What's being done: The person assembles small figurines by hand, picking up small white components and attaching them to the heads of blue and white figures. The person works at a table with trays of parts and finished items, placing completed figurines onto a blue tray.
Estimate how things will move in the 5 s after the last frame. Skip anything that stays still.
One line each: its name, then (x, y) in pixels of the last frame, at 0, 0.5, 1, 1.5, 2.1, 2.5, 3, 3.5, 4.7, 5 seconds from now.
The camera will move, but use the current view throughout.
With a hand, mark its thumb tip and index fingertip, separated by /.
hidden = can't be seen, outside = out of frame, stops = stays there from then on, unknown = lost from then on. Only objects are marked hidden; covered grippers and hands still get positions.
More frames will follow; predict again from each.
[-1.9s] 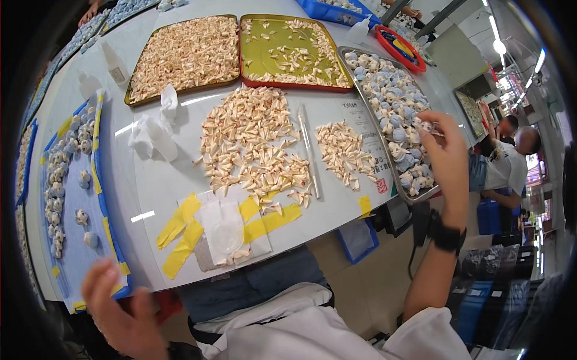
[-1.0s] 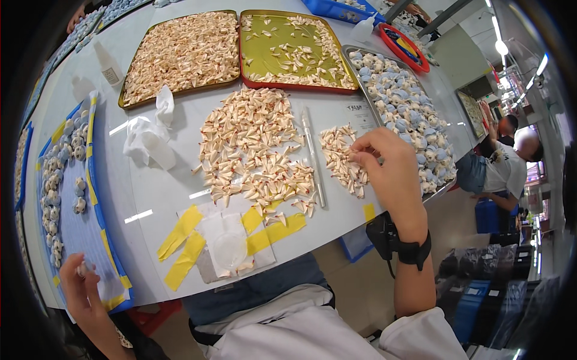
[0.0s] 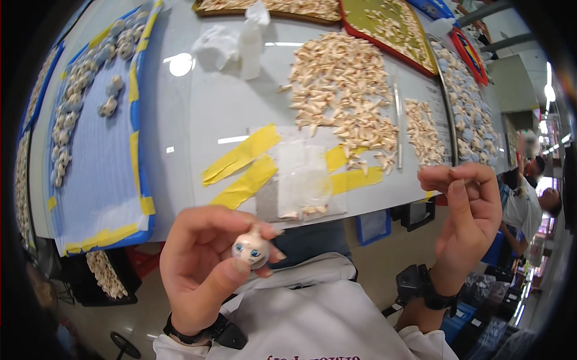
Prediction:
blue and white figurine head: (251, 249) (249, 240) (233, 251) (262, 256) (265, 251) (290, 271) (286, 266) (262, 243) (263, 254) (256, 256)
small white red-tipped ear piece: (457, 173) (437, 177) (411, 181) (402, 179) (331, 190) (291, 279) (296, 269) (266, 256) hidden hidden
small white red-tipped ear piece: hidden hidden hidden hidden hidden hidden hidden (390, 140) (410, 182) (425, 196)
left hand: (256, 268)/(236, 230) (258, 261)/(239, 219) (247, 277)/(226, 229) (269, 276)/(260, 243) (275, 285)/(262, 229) (291, 280)/(280, 249) (297, 282)/(269, 239) (279, 266)/(251, 225) (298, 288)/(250, 237) (285, 294)/(252, 259)
right hand: (459, 179)/(456, 159) (425, 188)/(447, 175) (398, 197)/(424, 183) (398, 184)/(415, 172) (355, 185)/(352, 171) (286, 268)/(302, 272) (345, 233)/(358, 228) (404, 141)/(402, 133) (412, 185)/(425, 176) (425, 202)/(434, 189)

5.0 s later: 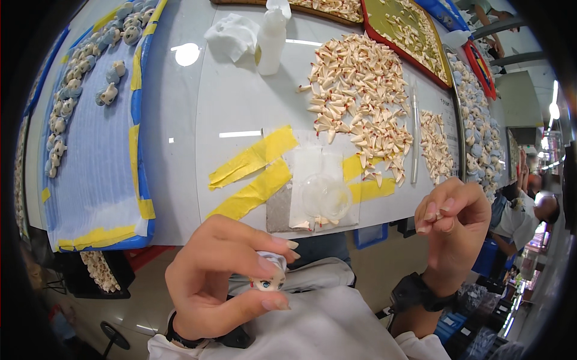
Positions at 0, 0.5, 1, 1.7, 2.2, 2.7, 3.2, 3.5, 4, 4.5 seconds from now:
blue and white figurine head: (268, 272) (271, 273) (266, 278) (272, 269) (298, 269) (312, 283) (326, 283) (386, 273) hidden hidden
small white red-tipped ear piece: (439, 214) hidden hidden (346, 200) (334, 267) (326, 282) hidden hidden hidden hidden
left hand: (295, 310)/(262, 274) (288, 302)/(271, 263) (273, 301)/(268, 267) (286, 301)/(270, 243) (312, 304)/(292, 238) (321, 314)/(297, 259) (332, 324)/(269, 247) (381, 311)/(319, 242) (217, 288)/(216, 244) (166, 266)/(172, 244)
right hand: (439, 221)/(448, 207) (429, 208)/(439, 200) (429, 225)/(440, 215) (372, 203)/(370, 196) (335, 267)/(357, 256) (337, 278)/(347, 280) (322, 300)/(347, 272) (384, 282)/(408, 251) (490, 171)/(501, 153) (480, 179)/(490, 162)

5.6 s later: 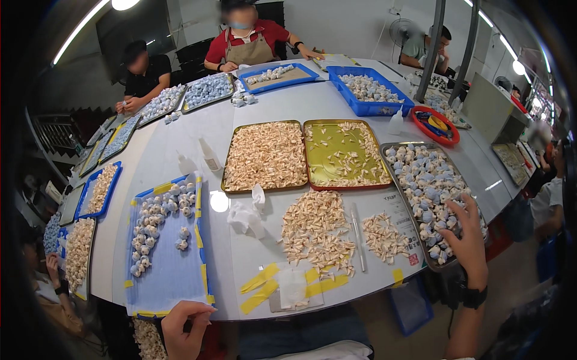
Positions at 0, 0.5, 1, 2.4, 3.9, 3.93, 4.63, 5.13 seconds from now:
metal tray of figurine heads: (431, 193) (431, 193) (431, 193) (363, 81) (284, 109) (284, 109) (275, 107) (275, 107)
left hand: (205, 314)/(206, 312) (204, 312)/(207, 311) (182, 318)/(184, 316) (263, 319)/(266, 309) (276, 330)/(271, 318) (276, 331)/(272, 318) (273, 333)/(268, 321) (187, 295)/(169, 270)
right hand: (449, 233)/(454, 207) (475, 259)/(466, 260) (467, 253)/(466, 242) (444, 115)/(433, 104) (346, 92)/(341, 98) (345, 92)/(343, 98) (341, 113)/(337, 107) (426, 260)/(426, 245)

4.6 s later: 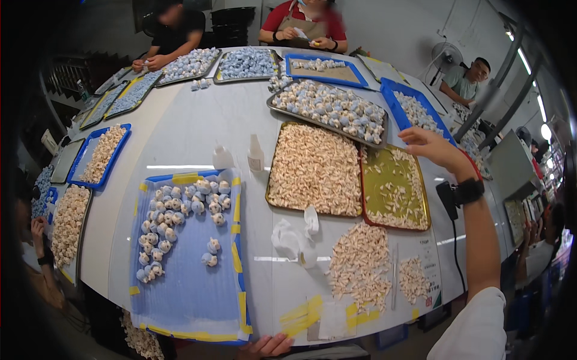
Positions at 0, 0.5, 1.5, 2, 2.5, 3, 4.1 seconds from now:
blue and white figurine head: hidden hidden hidden (201, 181) (191, 245) (312, 357) (318, 357)
small white red-tipped ear piece: hidden hidden hidden hidden (445, 293) (395, 332) (354, 323)
left hand: (289, 349)/(288, 339) (220, 323)/(198, 294) (217, 224)/(215, 200) (211, 201)/(210, 188) (206, 262)/(201, 253) (315, 359)/(323, 354) outside/(320, 349)
right hand: (409, 150)/(403, 138) (440, 305)/(443, 292) (433, 267)/(436, 265) (443, 276)/(445, 274) (450, 287)/(453, 286) (393, 332)/(402, 326) (358, 323)/(367, 319)

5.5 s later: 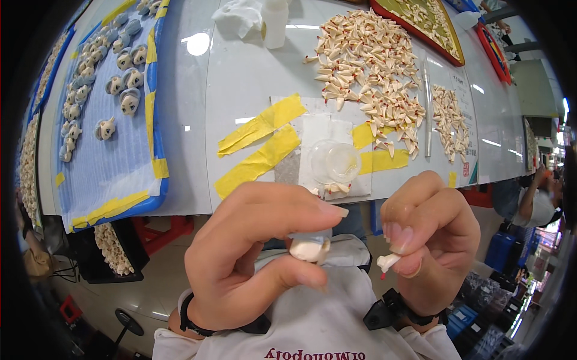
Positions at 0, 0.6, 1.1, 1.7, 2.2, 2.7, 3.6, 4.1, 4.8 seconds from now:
blue and white figurine head: (309, 245) (308, 234) (334, 268) (302, 230) (291, 226) (263, 249) (251, 224) (253, 210) (329, 249)
small white red-tipped ear piece: (388, 263) (390, 265) (346, 286) (305, 262) (287, 251) (235, 252) hidden hidden hidden
small white red-tipped ear piece: hidden hidden hidden hidden (393, 112) (441, 88) (419, 173) (346, 164) (345, 255)
left hand: (332, 278)/(303, 219) (342, 275)/(308, 211) (336, 298)/(322, 246) (317, 277)/(301, 219) (311, 279)/(287, 219) (300, 288)/(256, 229) (298, 284)/(267, 212) (307, 269)/(275, 191) (334, 290)/(313, 227)
right hand: (396, 277)/(411, 239) (398, 277)/(409, 240) (341, 290)/(368, 274) (431, 146)/(438, 121) (413, 108)/(415, 101) (457, 100)/(455, 82) (408, 184)/(435, 168) (375, 167)/(373, 161) (367, 241)/(359, 247)

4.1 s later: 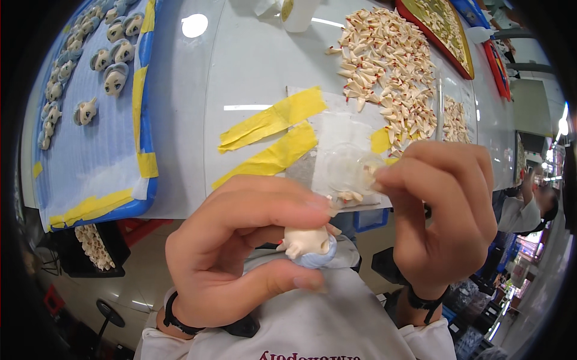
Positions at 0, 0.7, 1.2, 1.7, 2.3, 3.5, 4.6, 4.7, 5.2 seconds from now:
blue and white figurine head: (309, 246) (382, 281) (440, 243) (495, 156) hidden hidden (508, 159) hidden hidden
blue and white figurine head: (86, 112) (86, 112) (86, 112) (86, 112) (59, 205) (287, 241) (341, 272) (300, 258) (292, 249)
small white red-tipped ear piece: (371, 173) (370, 273) hidden hidden hidden hidden hidden hidden hidden
small white red-tipped ear piece: hidden hidden hidden hidden (490, 142) (389, 179) (363, 270) (319, 261) (284, 253)
left hand: (335, 291)/(299, 201) (354, 307)/(342, 245) (374, 269)/(396, 241) (67, 120)/(71, 90) (70, 215)/(55, 172) (326, 290)/(290, 205) (343, 281)/(351, 248) (332, 279)/(319, 236) (322, 279)/(292, 224)
right hand: (398, 178)/(403, 175) (388, 256)/(389, 267) (388, 274)/(417, 211) (488, 161)/(495, 148) (495, 148)/(494, 142) (407, 183)/(417, 164) (409, 232)/(429, 232) (451, 166)/(459, 155) (441, 124)/(443, 115)

